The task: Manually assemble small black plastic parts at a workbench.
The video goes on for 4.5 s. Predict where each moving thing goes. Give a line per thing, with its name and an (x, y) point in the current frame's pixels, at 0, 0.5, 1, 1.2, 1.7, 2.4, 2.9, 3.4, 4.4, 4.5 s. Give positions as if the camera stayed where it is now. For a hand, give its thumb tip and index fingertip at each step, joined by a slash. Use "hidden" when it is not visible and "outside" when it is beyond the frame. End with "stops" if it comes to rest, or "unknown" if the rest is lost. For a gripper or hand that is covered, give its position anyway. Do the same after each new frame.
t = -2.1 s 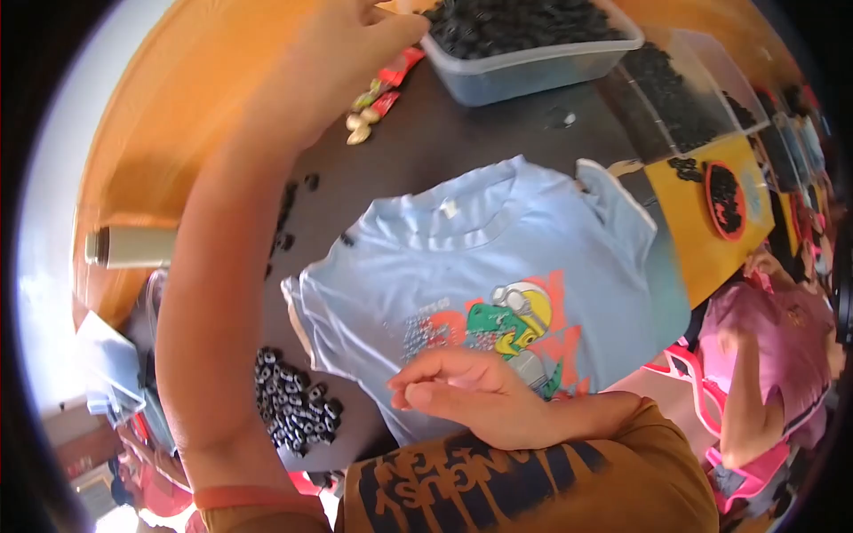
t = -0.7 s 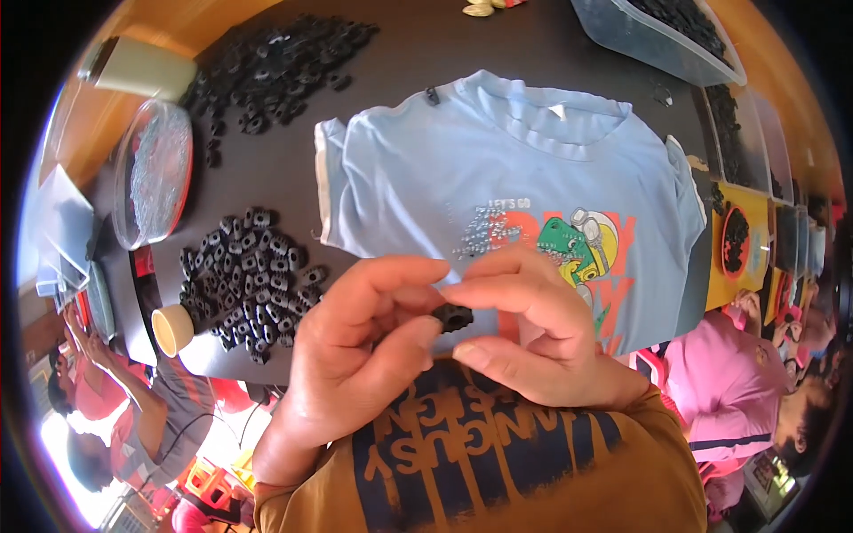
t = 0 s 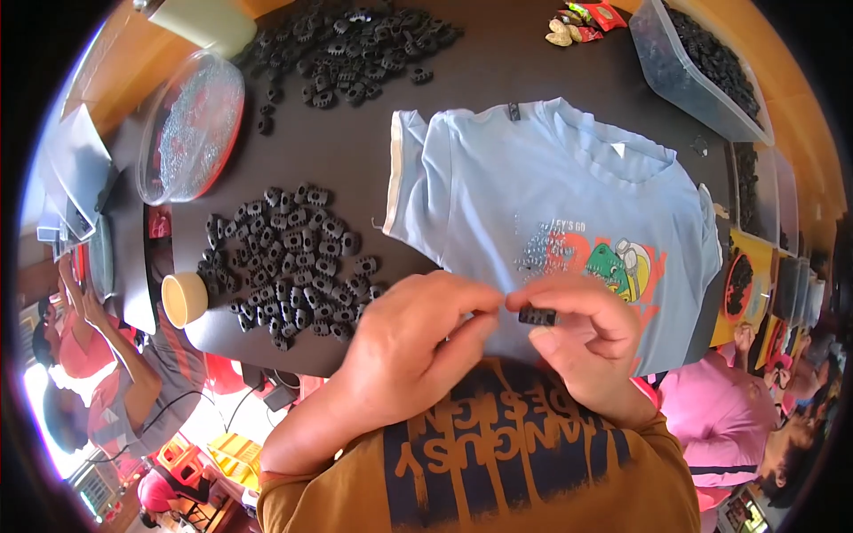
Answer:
black plastic cord lock housing: (537, 316) (535, 335) (533, 338) (532, 345) (489, 430) (511, 379) (537, 334) (513, 342) (514, 348) (512, 349)
small metal spring: hidden hidden hidden hidden hidden hidden (503, 327) (499, 340) (515, 345) (510, 349)
left hand: (484, 326)/(490, 303) (353, 113)/(357, 98) (361, 114)/(360, 104) (360, 123)/(363, 108) (467, 250)/(490, 227) (492, 237)/(502, 218) (500, 340)/(490, 314) (483, 352)/(486, 335) (502, 344)/(498, 333) (479, 309)/(477, 300)
right hand: (533, 338)/(534, 302) (517, 355)/(527, 318) (516, 361)/(523, 321) (514, 368)/(522, 331) (490, 437)/(486, 418) (507, 403)/(507, 366) (527, 357)/(538, 323) (510, 355)/(528, 322) (508, 363)/(523, 328) (506, 364)/(521, 328)

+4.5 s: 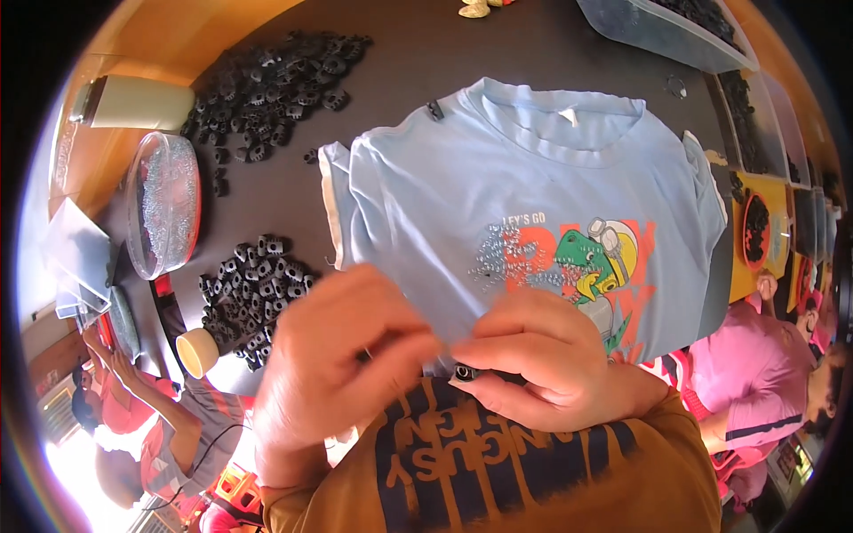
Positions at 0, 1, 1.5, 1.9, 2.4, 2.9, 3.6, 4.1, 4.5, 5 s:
black plastic cord lock housing: (465, 372) (488, 360) (487, 357) (477, 361) (479, 361) (475, 363) (470, 360) (466, 353) (472, 351) (483, 356)
small metal spring: (462, 372) (487, 360) (484, 357) (471, 361) (471, 362) (465, 363) hidden hidden hidden hidden
small black plastic plunger: hidden hidden (392, 306) (449, 359) (458, 361) (437, 368) (450, 358) (452, 349) (459, 350) hidden
left hand: (418, 339)/(413, 331) (298, 160)/(294, 145) (374, 331)/(370, 294) (425, 370)/(442, 342) (428, 369)/(456, 345) (428, 378)/(440, 343) (428, 367)/(444, 334) (429, 355)/(440, 327) (434, 354)/(455, 328) (466, 347)/(476, 321)
right hand: (469, 382)/(463, 354) (477, 378)/(478, 341) (477, 379)/(473, 342) (472, 387)/(472, 345) (470, 384)/(471, 347) (468, 389)/(467, 351) (463, 382)/(468, 352) (465, 369)/(471, 343) (468, 371)/(471, 347) (486, 380)/(473, 362)

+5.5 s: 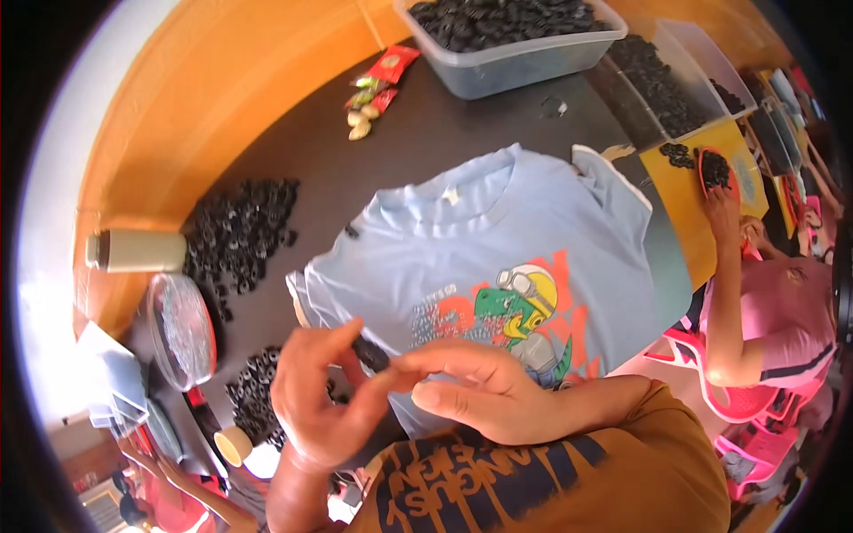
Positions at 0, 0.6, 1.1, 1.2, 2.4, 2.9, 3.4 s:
black plastic cord lock housing: hidden hidden hidden hidden hidden (384, 439) (385, 474)
left hand: (380, 368)/(356, 326) (444, 2)/outside (388, 414)/(381, 393) (389, 421)/(382, 403) (334, 406)/(323, 395) (370, 444)/(361, 427) (398, 374)/(396, 359)
right hand: (423, 396)/(392, 370) (412, 419)/(387, 406) (422, 412)/(404, 408) (422, 408)/(403, 402) (406, 413)/(393, 407) (401, 450)/(377, 429) (410, 488)/(398, 476)

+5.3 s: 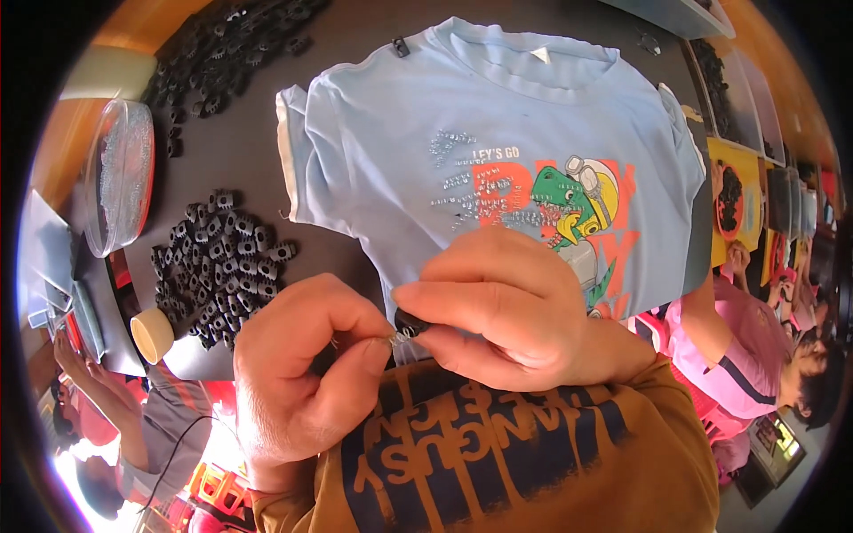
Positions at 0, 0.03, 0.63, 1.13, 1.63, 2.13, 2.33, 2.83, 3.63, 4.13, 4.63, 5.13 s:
black plastic cord lock housing: (412, 322) (411, 323) (404, 316) (413, 337) (420, 326) (419, 319) (418, 319) (419, 322) (420, 300) (419, 319) (424, 304) (427, 310)
small metal spring: (396, 338) (395, 337) (394, 318) (408, 339) (415, 326) (414, 319) (414, 319) (414, 322) (413, 300) (412, 320) hidden hidden
small black plastic plunger: hidden hidden hidden hidden hidden hidden hidden hidden (377, 294) (394, 313) (409, 302) (411, 309)
left hand: (364, 349)/(364, 336) (365, 349)/(366, 336) (375, 329)/(373, 325) (300, 193)/(293, 172) (312, 120)/(297, 68) (221, 99)/(224, 84) (236, 84)/(238, 70) (238, 83)/(242, 73) (365, 316)/(361, 278) (382, 328)/(381, 300) (396, 319)/(403, 285) (385, 324)/(407, 289)
right hand: (430, 328)/(410, 293) (429, 326)/(409, 294) (426, 324)/(408, 298) (423, 344)/(411, 313) (427, 338)/(409, 304) (428, 334)/(406, 296) (427, 334)/(408, 294) (430, 337)/(409, 295) (428, 327)/(416, 289) (422, 343)/(413, 304) (424, 328)/(426, 295) (427, 333)/(426, 308)

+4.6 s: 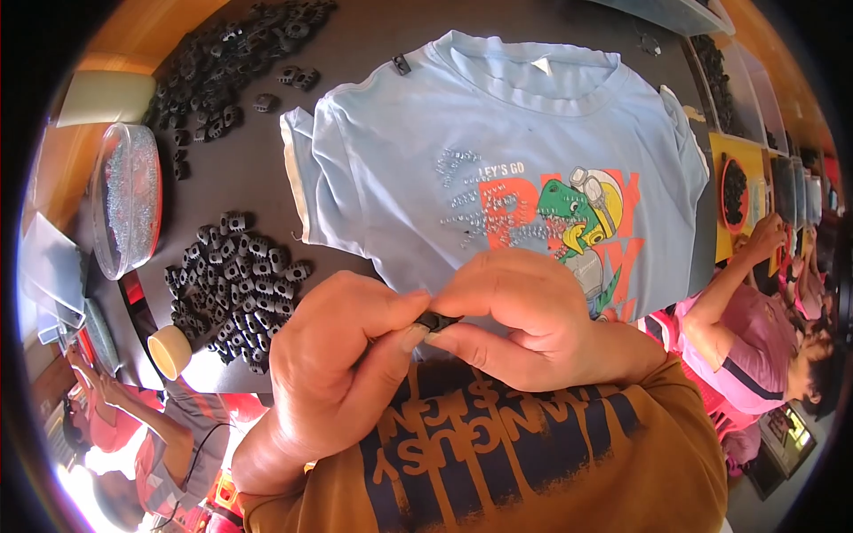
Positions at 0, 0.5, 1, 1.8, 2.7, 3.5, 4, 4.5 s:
black plastic cord lock housing: (441, 321) (443, 327) (437, 327) (454, 334) hidden hidden hidden hidden
left hand: (414, 336)/(420, 304) (404, 340)/(424, 308) (401, 332)/(419, 307) (439, 333)/(437, 312) outside (266, 166)/(247, 111) (227, 140)/(230, 112) (238, 95)/(238, 75)
right hand: (441, 343)/(443, 314) (444, 347)/(443, 326) (442, 338)/(443, 316) (448, 353)/(444, 335) (453, 344)/(429, 321) (451, 317)/(428, 292) (459, 325)/(429, 297) (453, 328)/(428, 303)

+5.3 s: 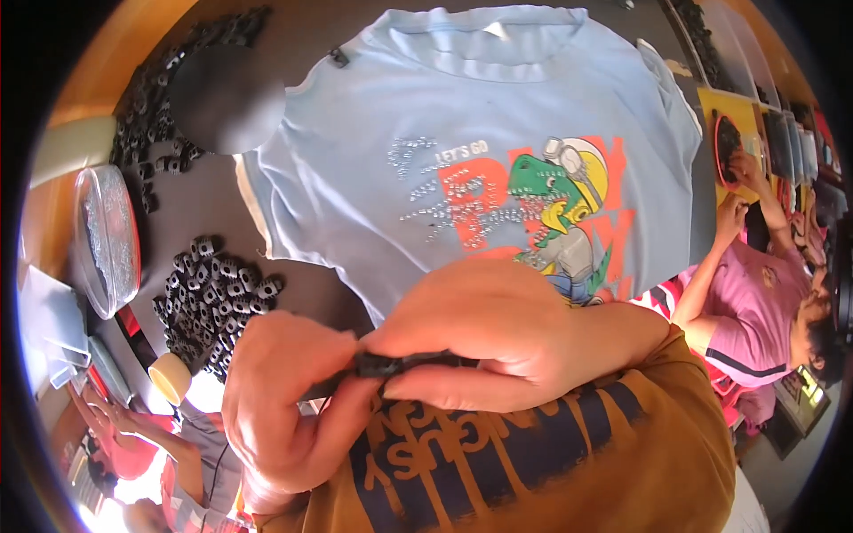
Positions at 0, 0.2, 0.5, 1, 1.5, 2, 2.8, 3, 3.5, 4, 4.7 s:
black plastic cord lock housing: (378, 365) (386, 402) (407, 454) (463, 317) (433, 313) (424, 325) (429, 330) (432, 327) (433, 312) (429, 318) (411, 351)
small metal spring: hidden hidden hidden hidden (360, 309) (400, 325) (424, 329) (428, 327) (430, 313) (423, 318) hidden
small black plastic plunger: hidden hidden hidden hidden hidden hidden hidden hidden hidden (252, 216) (388, 360)
left hand: (362, 371)/(349, 351) (361, 401)/(351, 389) (345, 252)/(351, 224) (410, 196)/(423, 168) (355, 328)/(345, 284) (387, 340)/(377, 312) (221, 208)/(201, 163) (238, 211)/(219, 158) (194, 175)/(192, 150) (239, 240)/(250, 209) (362, 379)/(373, 352)
right hand: (402, 398)/(386, 349) (411, 425)/(401, 389) (428, 448)/(406, 438) (482, 350)/(445, 309) (449, 345)/(422, 314) (432, 351)/(414, 331) (431, 352)/(414, 323) (434, 351)/(416, 318) (432, 336)/(416, 306) (430, 337)/(412, 307) (418, 372)/(408, 355)

